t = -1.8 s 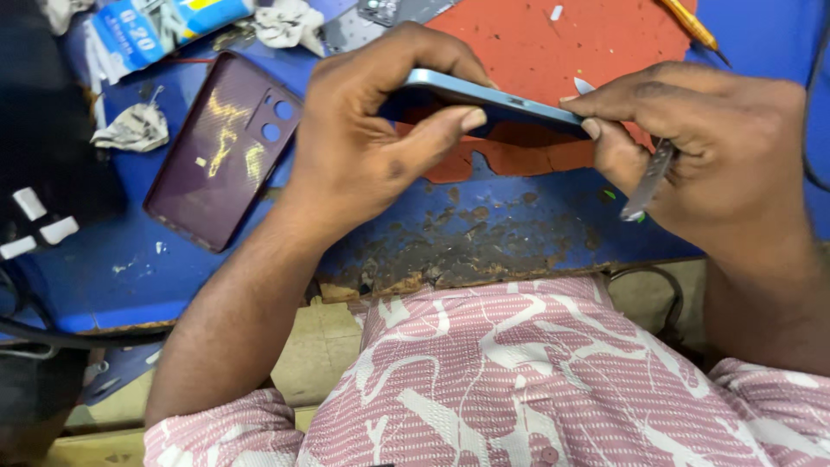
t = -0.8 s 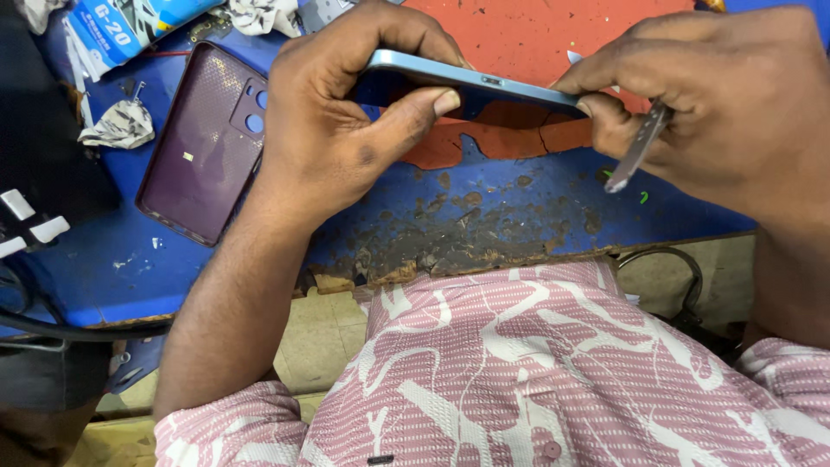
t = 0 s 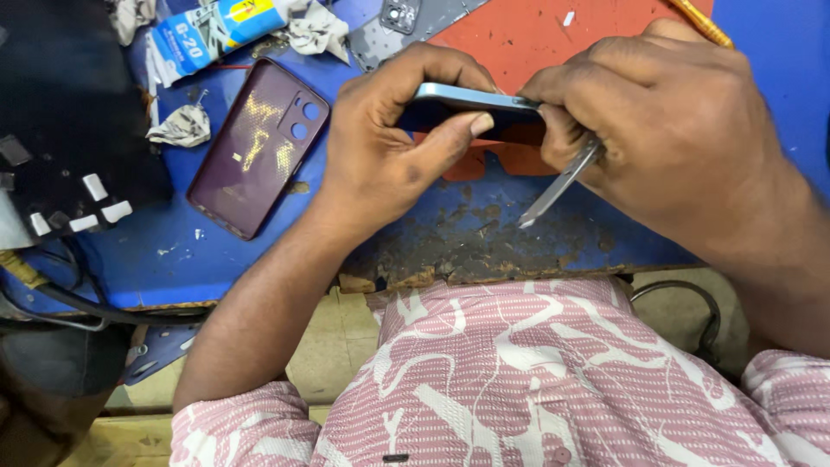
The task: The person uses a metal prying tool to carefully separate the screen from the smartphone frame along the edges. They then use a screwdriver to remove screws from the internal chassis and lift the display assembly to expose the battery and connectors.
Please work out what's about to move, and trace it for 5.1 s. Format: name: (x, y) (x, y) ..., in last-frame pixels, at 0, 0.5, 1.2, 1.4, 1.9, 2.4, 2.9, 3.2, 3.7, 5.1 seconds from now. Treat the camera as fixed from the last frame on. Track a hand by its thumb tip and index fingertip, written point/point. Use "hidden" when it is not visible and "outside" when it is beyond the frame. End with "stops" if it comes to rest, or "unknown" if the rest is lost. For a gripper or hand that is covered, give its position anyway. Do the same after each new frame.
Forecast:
light blue smartphone: (512, 108) (483, 122) (495, 134) (491, 135) (522, 133) (515, 136) (519, 128) (525, 126) (522, 128) (538, 126)
metal tweezers: (581, 162) (521, 178) (522, 193) (520, 192) (755, 174) (711, 164) (629, 211) (605, 215) (593, 219) (801, 161)
left hand: (484, 118)/(476, 99) (461, 140)/(455, 113) (452, 150)/(445, 145) (464, 155)/(450, 145) (464, 165)/(459, 140) (467, 165)/(461, 136) (472, 154)/(464, 130) (467, 159)/(463, 140) (471, 167)/(465, 136) (473, 140)/(478, 124)
right hand: (548, 117)/(539, 94) (510, 134)/(513, 105) (532, 134)/(524, 108) (510, 138)/(513, 109) (654, 104)/(645, 97) (659, 177)/(664, 170) (553, 175)/(576, 167) (527, 175)/(561, 175) (524, 184)/(544, 179) (767, 164)/(802, 156)

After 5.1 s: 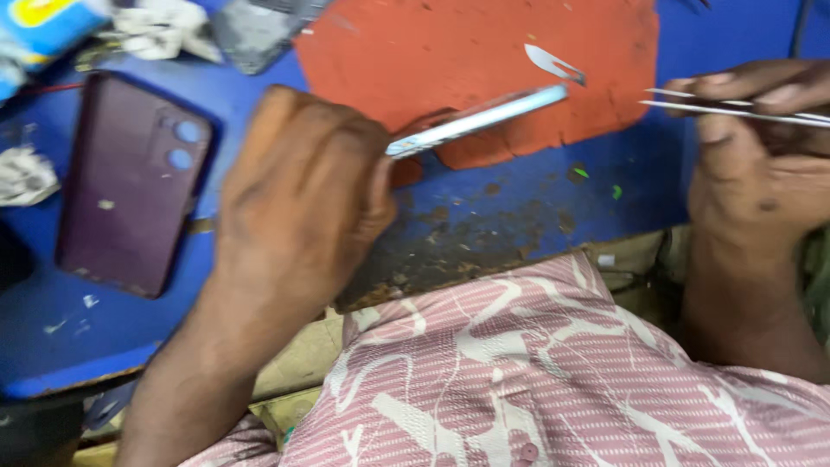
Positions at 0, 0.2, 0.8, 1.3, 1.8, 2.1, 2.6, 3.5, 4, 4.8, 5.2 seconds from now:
light blue smartphone: (454, 130) (459, 130) (333, 128) (369, 134) (442, 134) (435, 132) (427, 119) (429, 124) (422, 126) (433, 132) (427, 131)
metal tweezers: (752, 110) (743, 139) (726, 124) (702, 143) (703, 104) (731, 125) (707, 176) (712, 164) (716, 109) (629, 60) (663, 62)
left hand: (384, 154)/(380, 140) (386, 159)/(374, 151) (262, 184)/(245, 188) (306, 158)/(288, 168) (378, 156)/(369, 152) (367, 153)/(357, 144) (381, 124)/(350, 138) (381, 130)/(354, 143) (368, 144)/(349, 141) (368, 156)/(360, 142) (359, 160)/(349, 148)
right hand: (717, 118)/(753, 105) (684, 130)/(713, 131) (702, 144)/(730, 134) (683, 162)/(707, 155) (673, 110)/(674, 83) (680, 123)/(710, 112) (646, 164)/(688, 156) (657, 163)/(693, 150) (656, 109)/(689, 104) (569, 54)/(593, 59) (598, 64)/(631, 63)

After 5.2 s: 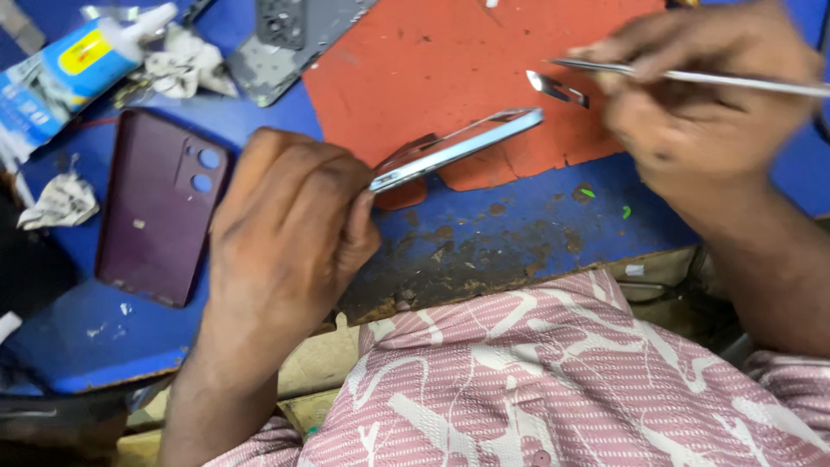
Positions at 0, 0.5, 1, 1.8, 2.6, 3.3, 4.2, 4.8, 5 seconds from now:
light blue smartphone: (437, 158) (430, 170) (421, 171) (421, 170) (420, 171) (408, 173) (393, 175) (355, 196) (351, 184)
metal tweezers: (694, 77) (558, 267) (525, 260) (548, 245) (534, 252) (520, 214) (488, 228) (578, 212) (568, 197)
left hand: (372, 186)/(360, 177) (378, 202)/(361, 189) (378, 213)/(356, 193) (373, 210)/(353, 194) (377, 215)/(354, 189) (372, 240)/(337, 207) (374, 211)/(351, 191) (331, 222)/(293, 197) (332, 205)/(304, 174)
right hand: (623, 79)/(659, 78) (500, 254)/(522, 247) (465, 225)/(481, 237) (478, 222)/(500, 221) (464, 228)/(492, 224) (447, 177)/(427, 146) (428, 175)/(397, 158) (444, 174)/(453, 138) (444, 157)/(447, 137)

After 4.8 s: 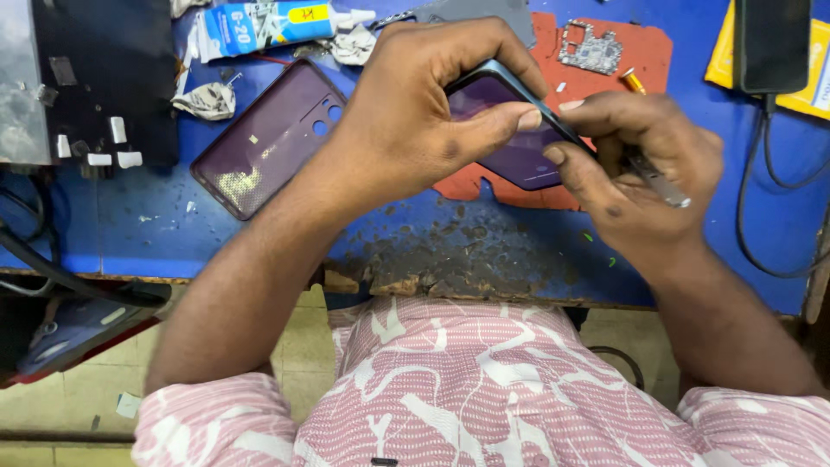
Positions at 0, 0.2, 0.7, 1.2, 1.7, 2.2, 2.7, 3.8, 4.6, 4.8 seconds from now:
light blue smartphone: (516, 127) (505, 126) (501, 129) (536, 86) (554, 118) (554, 121) (542, 122) stops
metal tweezers: (645, 173) (634, 175) (599, 158) (792, 99) (799, 92) (784, 95) (760, 91) (741, 94) (751, 93) (753, 93)
left hand: (527, 121)/(522, 93) (524, 115)/(519, 90) (518, 120)/(514, 90) (548, 124)/(548, 92) (550, 151)/(555, 121) (547, 157)/(547, 131) (546, 155)/(540, 117) stops
right hand: (555, 144)/(583, 114) (549, 140)/(567, 121) (545, 144)/(574, 120) (585, 123)/(602, 91) (597, 141)/(597, 139) (593, 147)/(595, 144) stops

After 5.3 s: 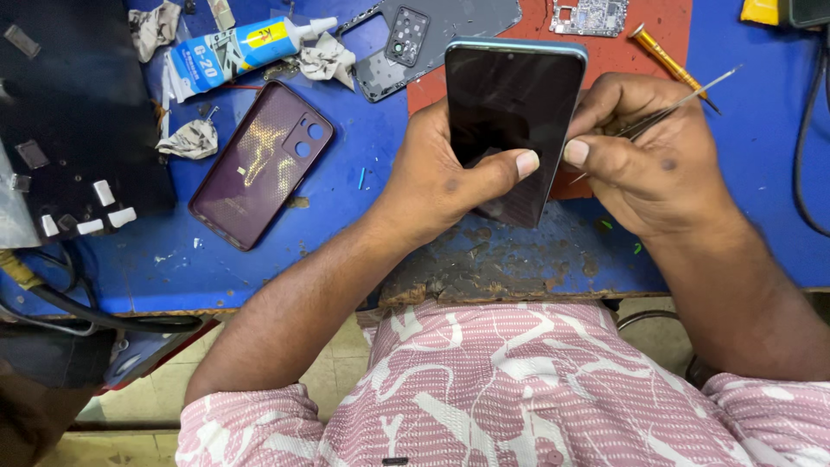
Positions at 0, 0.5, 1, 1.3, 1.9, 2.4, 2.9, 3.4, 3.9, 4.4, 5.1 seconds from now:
light blue smartphone: (510, 132) (511, 133) (497, 109) (548, 100) (493, 157) (507, 161) (498, 175) (498, 175) (500, 171) (506, 165) (508, 164)
metal tweezers: (655, 119) (651, 117) (630, 148) (673, 182) (534, 254) (744, 163) (719, 173) stops
gold precision screwdriver: (672, 66) (672, 66) (672, 66) (672, 66) (672, 66) (672, 66) (667, 74) (661, 82) (656, 90) (649, 107) (635, 125)
left hand: (527, 162)/(524, 124) (528, 163)/(524, 123) (520, 139)/(516, 107) (346, 55)/(359, 33) (465, 108)/(459, 73) (460, 217)/(470, 124) (422, 88)/(407, 76) (413, 66)/(413, 66) (508, 155)/(490, 125) (501, 149)/(486, 137) (502, 149)/(485, 140)
right hand: (574, 150)/(581, 148) (574, 150)/(581, 148) (539, 166)/(556, 130) (585, 123)/(601, 114) (533, 218)/(513, 191) (717, 138)/(728, 134) (695, 40)/(701, 60) (583, 23)/(582, 68) (625, 105)/(670, 70) (613, 120)/(656, 89) (594, 121)/(594, 121)

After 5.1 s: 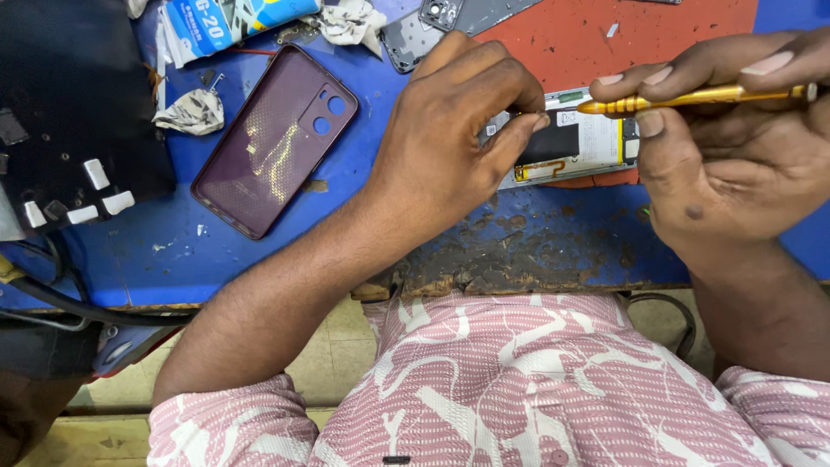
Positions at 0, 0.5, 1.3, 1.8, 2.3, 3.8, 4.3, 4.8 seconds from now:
light blue smartphone: (558, 137) (554, 138) (554, 137) (553, 138) (540, 133) (556, 134) stops
gold precision screwdriver: (694, 99) (655, 111) (675, 125) (656, 126) (573, 187) (543, 178) (648, 33) hidden
left hand: (540, 121)/(524, 110) (542, 121)/(522, 107) (542, 137)/(517, 121) (548, 146)/(530, 118) (475, 121)/(484, 104) unknown
right hand: (654, 91)/(654, 91) (629, 117)/(687, 83) (647, 116)/(646, 112) (631, 119)/(682, 89) (580, 196)/(603, 179) (540, 211)/(559, 192) (598, 85)/(610, 87) (619, 5)/(625, 30)

